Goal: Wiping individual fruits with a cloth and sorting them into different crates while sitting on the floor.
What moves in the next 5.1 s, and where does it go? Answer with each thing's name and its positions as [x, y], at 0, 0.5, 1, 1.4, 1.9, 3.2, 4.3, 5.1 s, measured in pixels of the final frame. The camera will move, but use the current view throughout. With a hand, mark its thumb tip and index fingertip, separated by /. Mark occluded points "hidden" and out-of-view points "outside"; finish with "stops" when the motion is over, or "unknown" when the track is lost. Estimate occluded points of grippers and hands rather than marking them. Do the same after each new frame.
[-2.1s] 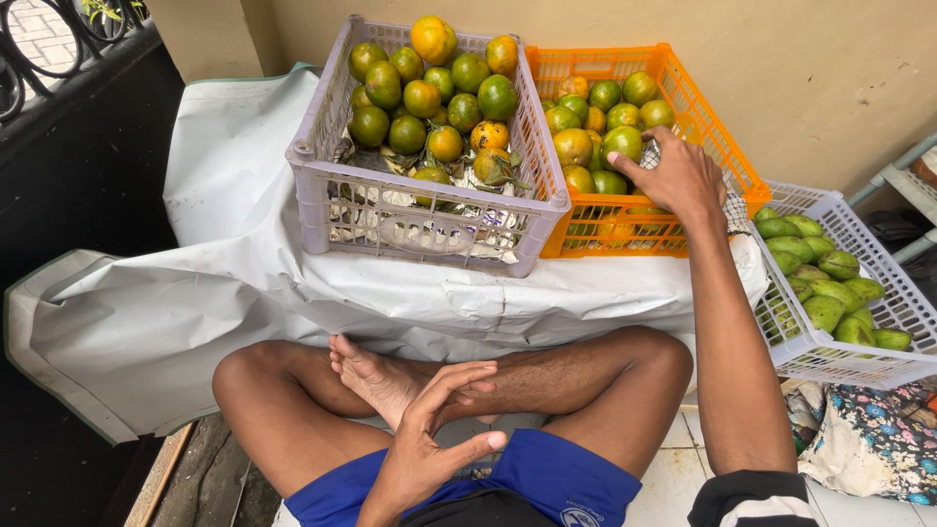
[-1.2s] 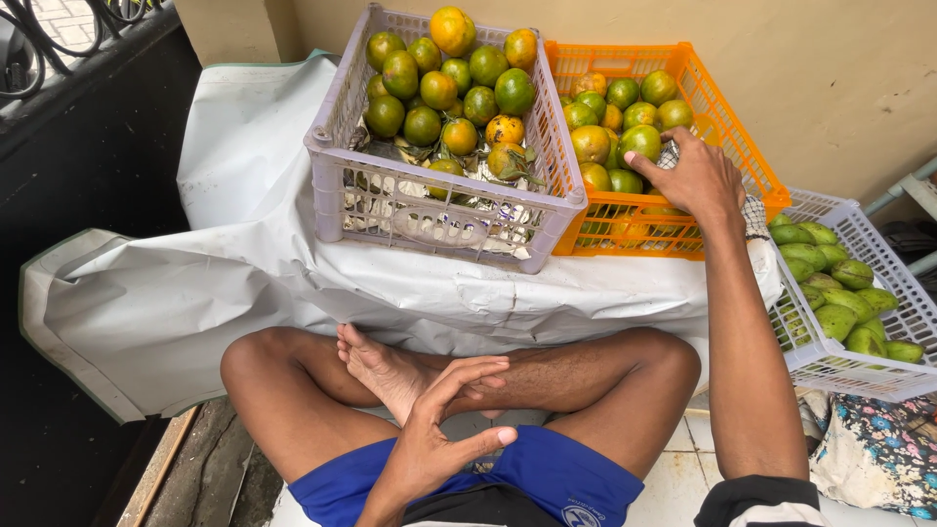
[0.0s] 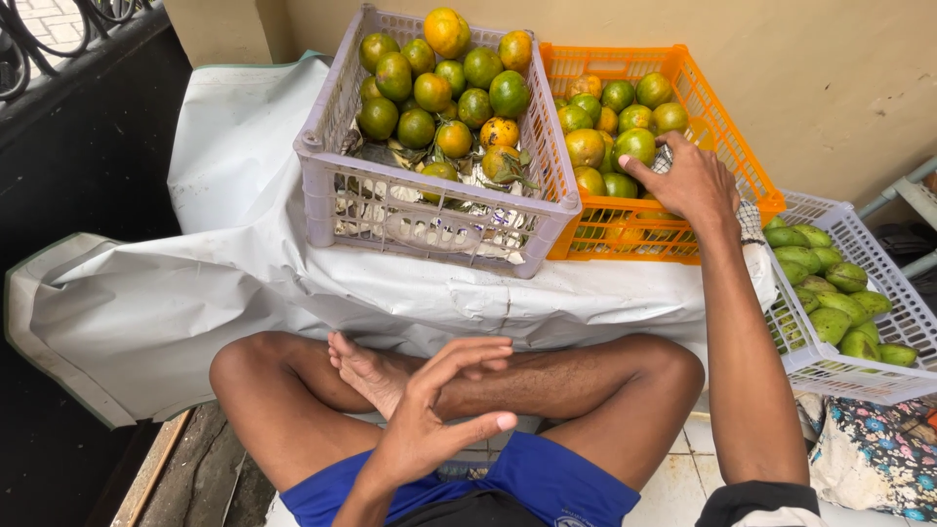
checkered cloth: [748, 221] [663, 154] [729, 229] [724, 223] [715, 224] hidden [691, 142] [682, 149]
orange-green citrus fruit: [584, 148] [584, 148] [584, 148] [573, 153] [569, 168] hidden [559, 50] [559, 50]
light green citrus fruit: [635, 146] [629, 142] [626, 149] [624, 151] [617, 165] [606, 104] [643, 82] [637, 87]
left hand: [510, 421]/[510, 354] [570, 129]/[581, 90] [574, 128]/[580, 101] [570, 166]/[573, 134] [567, 182]/[567, 163] [553, 112]/[548, 82] [585, 204]/[564, 197] [565, 205]/[551, 202]
right hand: [623, 162]/[663, 146] [622, 154]/[671, 151] [630, 159]/[683, 180] [612, 178]/[639, 128] [611, 191]/[625, 147] [615, 130]/[611, 93] [643, 103]/[649, 81] [636, 110]/[638, 98]

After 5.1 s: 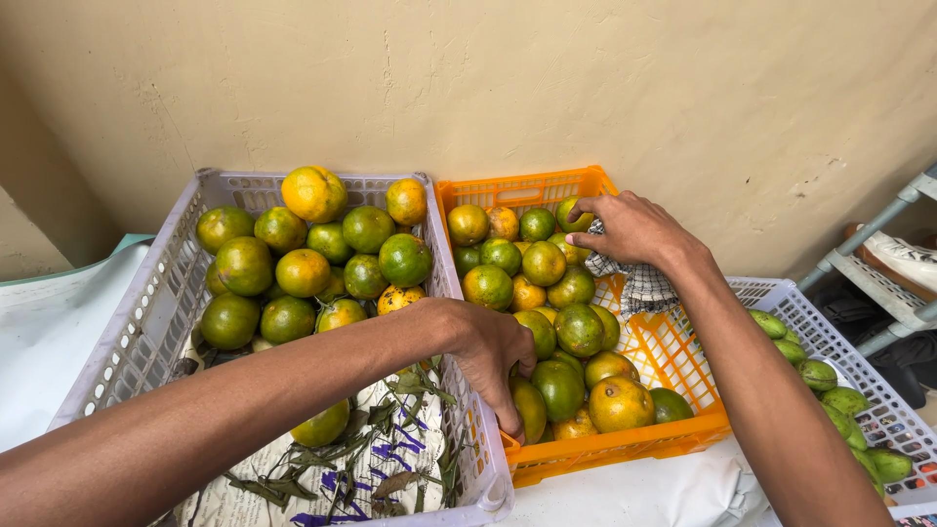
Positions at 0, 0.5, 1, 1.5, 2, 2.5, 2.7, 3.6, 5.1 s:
checkered cloth: [641, 284] [633, 286] [615, 285] [624, 284] [618, 278] [633, 275] [642, 274] [688, 333] [712, 409]
light green citrus fruit: [574, 215] [570, 214] [555, 225] [566, 228] [562, 193] [556, 228] [564, 227] stops
brownish-green citrus fruit: [526, 410] [505, 196] [522, 218] [534, 239] [540, 259] [544, 263] [546, 263] stops
green citrus fruit: [534, 334] [534, 334] [534, 334] [534, 334] [534, 334] [534, 334] [534, 334] [535, 337] [532, 226]
left hand: [511, 441]/[494, 405] [511, 224]/[496, 183] [523, 242]/[510, 199] [534, 257]/[525, 220] [531, 278]/[536, 246] [530, 257]/[525, 237] [536, 328]/[551, 297] [525, 365]/[530, 323] [534, 244]/[552, 201]
right hand: [578, 242]/[576, 222] [564, 248]/[564, 224] [565, 250]/[560, 206] [577, 247]/[573, 211] [578, 211]/[574, 174] [573, 245]/[555, 215] [597, 224]/[583, 191] [639, 297]/[613, 248] [608, 425]/[627, 380]

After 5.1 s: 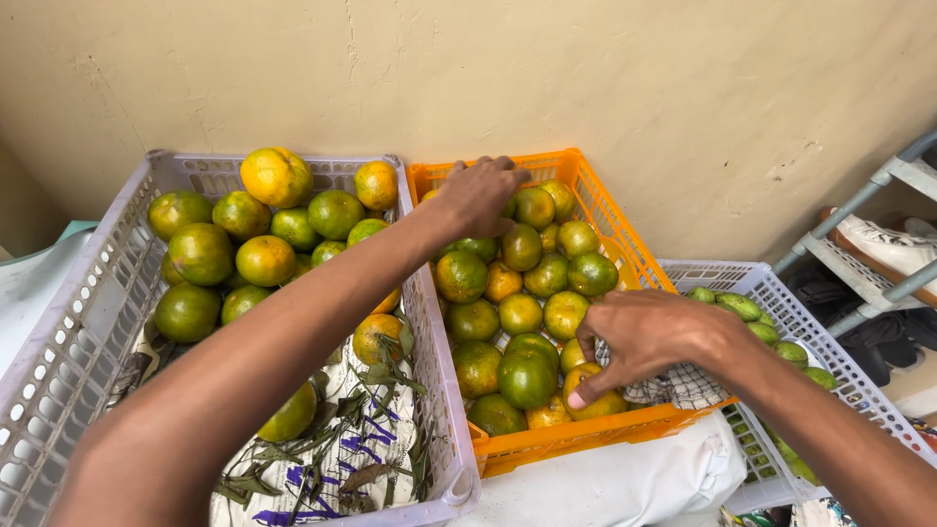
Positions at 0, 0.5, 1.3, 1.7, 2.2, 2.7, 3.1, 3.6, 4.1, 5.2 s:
checkered cloth: [678, 386] [701, 296] hidden hidden [672, 232] [655, 221] [613, 173] [567, 292] outside outside
yellow-green citrus fruit: [288, 411] [288, 411] [288, 411] [288, 411] [288, 411] [288, 411] [288, 411] [295, 410] [161, 323] outside
yellow-orange citrus fruit: [591, 392] [603, 250] [566, 192] [567, 192] [570, 187] [585, 194] stops
dark green citrus fruit: [527, 376] [525, 374] [525, 248] [451, 217] [454, 221] [444, 231] stops
left hand: [507, 223]/[525, 179] [526, 372]/[517, 329] [533, 272]/[496, 237] [445, 237]/[425, 203] [446, 250]/[443, 199] [332, 198]/[343, 151] [317, 360]/[297, 328] [303, 428]/[289, 374] [233, 303]/[174, 220] outside
right hand: [577, 405]/[597, 360] [601, 289]/[617, 231] [575, 214]/[576, 173] [569, 208]/[572, 175] [564, 192]/[573, 183] [550, 216]/[550, 200] [609, 165]/[609, 120] [596, 277]/[538, 229] [685, 489]/[712, 474] outside

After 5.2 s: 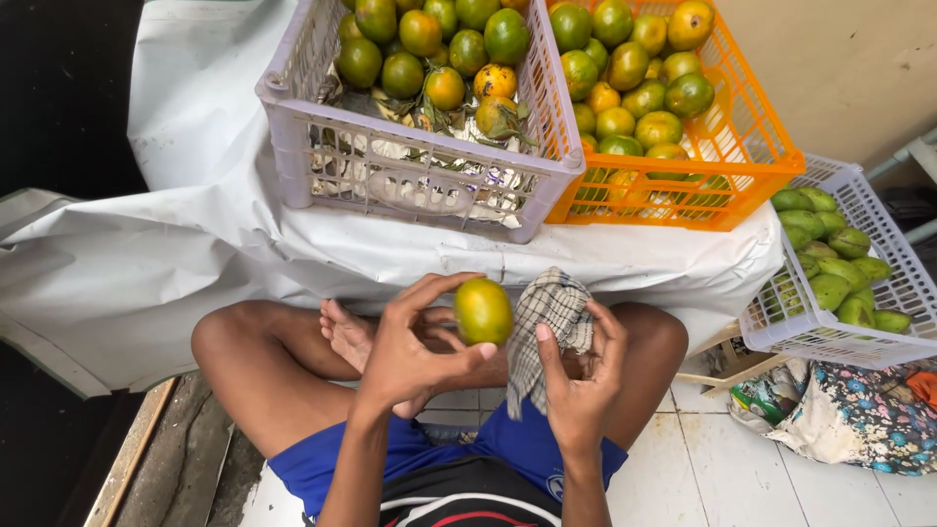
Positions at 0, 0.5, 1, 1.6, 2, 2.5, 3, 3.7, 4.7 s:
checkered cloth: [548, 322] [511, 357] [513, 345] [527, 367] [550, 371] [555, 386] [569, 408] [589, 378] [525, 382]
yellow-green citrus fruit: [483, 312] [483, 352] [498, 363] [495, 358] [474, 344] [478, 352] [480, 351] [532, 460] [525, 458]
left hand: [485, 352]/[482, 279] [486, 395]/[482, 313] [505, 408]/[496, 321] [499, 403]/[495, 321] [482, 387]/[467, 308] [488, 393]/[477, 313] [487, 395]/[473, 307] [502, 494]/[550, 433] [498, 497]/[545, 422]
right hand: [540, 337]/[588, 305] [515, 383]/[534, 357] [516, 407]/[518, 339] [522, 398]/[541, 345] [571, 385]/[594, 374] [580, 391]/[578, 361] [624, 369]/[675, 370] [636, 344]/[679, 308] [548, 428]/[547, 349]

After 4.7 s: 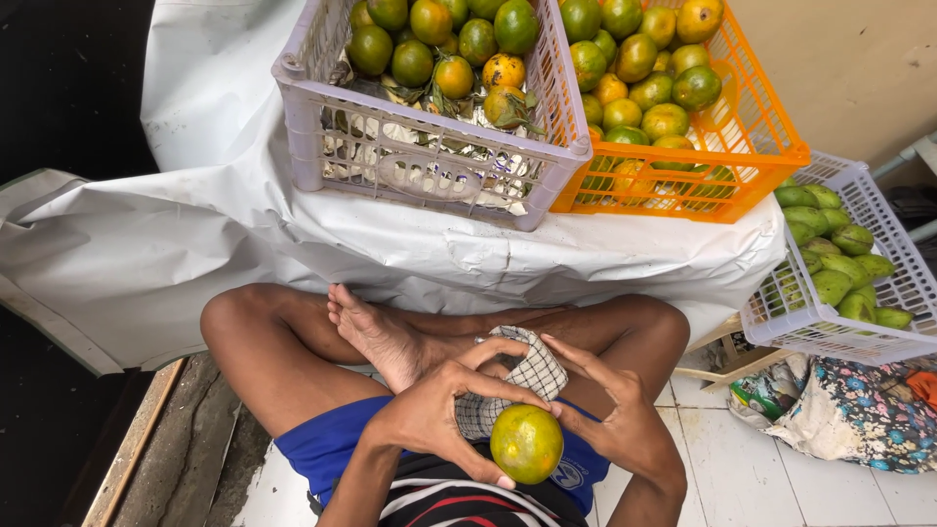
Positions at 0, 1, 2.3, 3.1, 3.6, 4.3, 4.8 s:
checkered cloth: [524, 373] [538, 336] [522, 325] [497, 314] [519, 330] [524, 343] [518, 329]
yellow-green citrus fruit: [526, 444] [494, 339] [499, 334] [511, 360] [524, 373] [507, 348] [509, 359]
left hand: [499, 484]/[545, 410] [505, 384]/[495, 303] [517, 382]/[499, 293] [516, 404]/[510, 328] [523, 421]/[522, 341] [518, 398]/[505, 311] [516, 409]/[508, 320]
right hand: [547, 417]/[545, 340] [554, 365]/[555, 333] [519, 367]/[526, 341] [547, 361]/[529, 319] [560, 366]/[539, 323] [549, 369]/[544, 321] [544, 368]/[536, 318]

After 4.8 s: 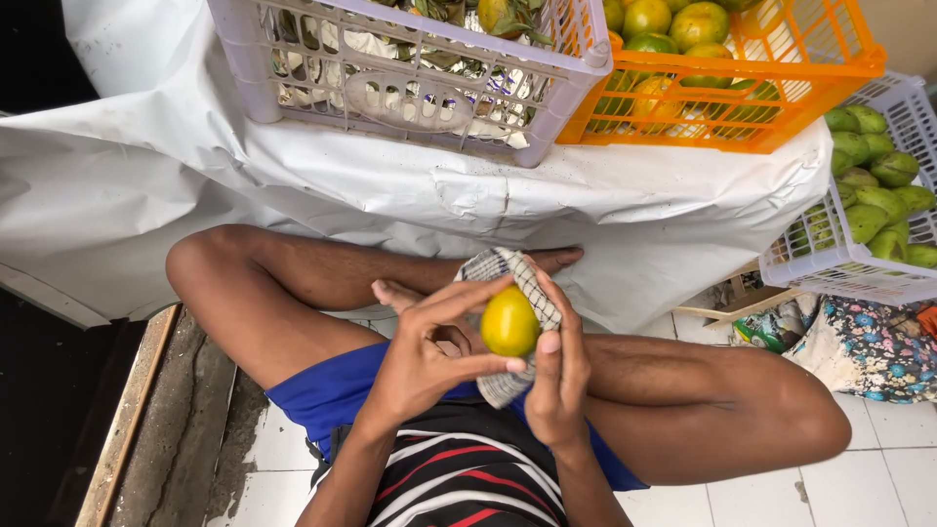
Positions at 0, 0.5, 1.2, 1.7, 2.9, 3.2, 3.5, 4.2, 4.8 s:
checkered cloth: [521, 288] [551, 323] [532, 300] [522, 303] [517, 334] [535, 301] [513, 286] [517, 291] [540, 296]
yellow-green citrus fruit: [509, 322] [541, 350] [522, 323] [517, 331] [483, 294] [514, 326] [486, 296] [510, 334] [530, 316]
left hand: [516, 378]/[510, 279] [537, 400]/[538, 316] [532, 369]/[522, 279] [522, 377]/[516, 294] [494, 352]/[476, 256] [520, 377]/[514, 279] [503, 353]/[486, 252] [516, 382]/[512, 295] [540, 348]/[531, 287]
right hand: [549, 334]/[542, 276] [600, 341]/[553, 292] [564, 328]/[549, 277] [551, 326]/[527, 271] [523, 341]/[523, 316] [549, 337]/[541, 283] [513, 359]/[513, 303] [537, 336]/[525, 284] [529, 330]/[562, 269]

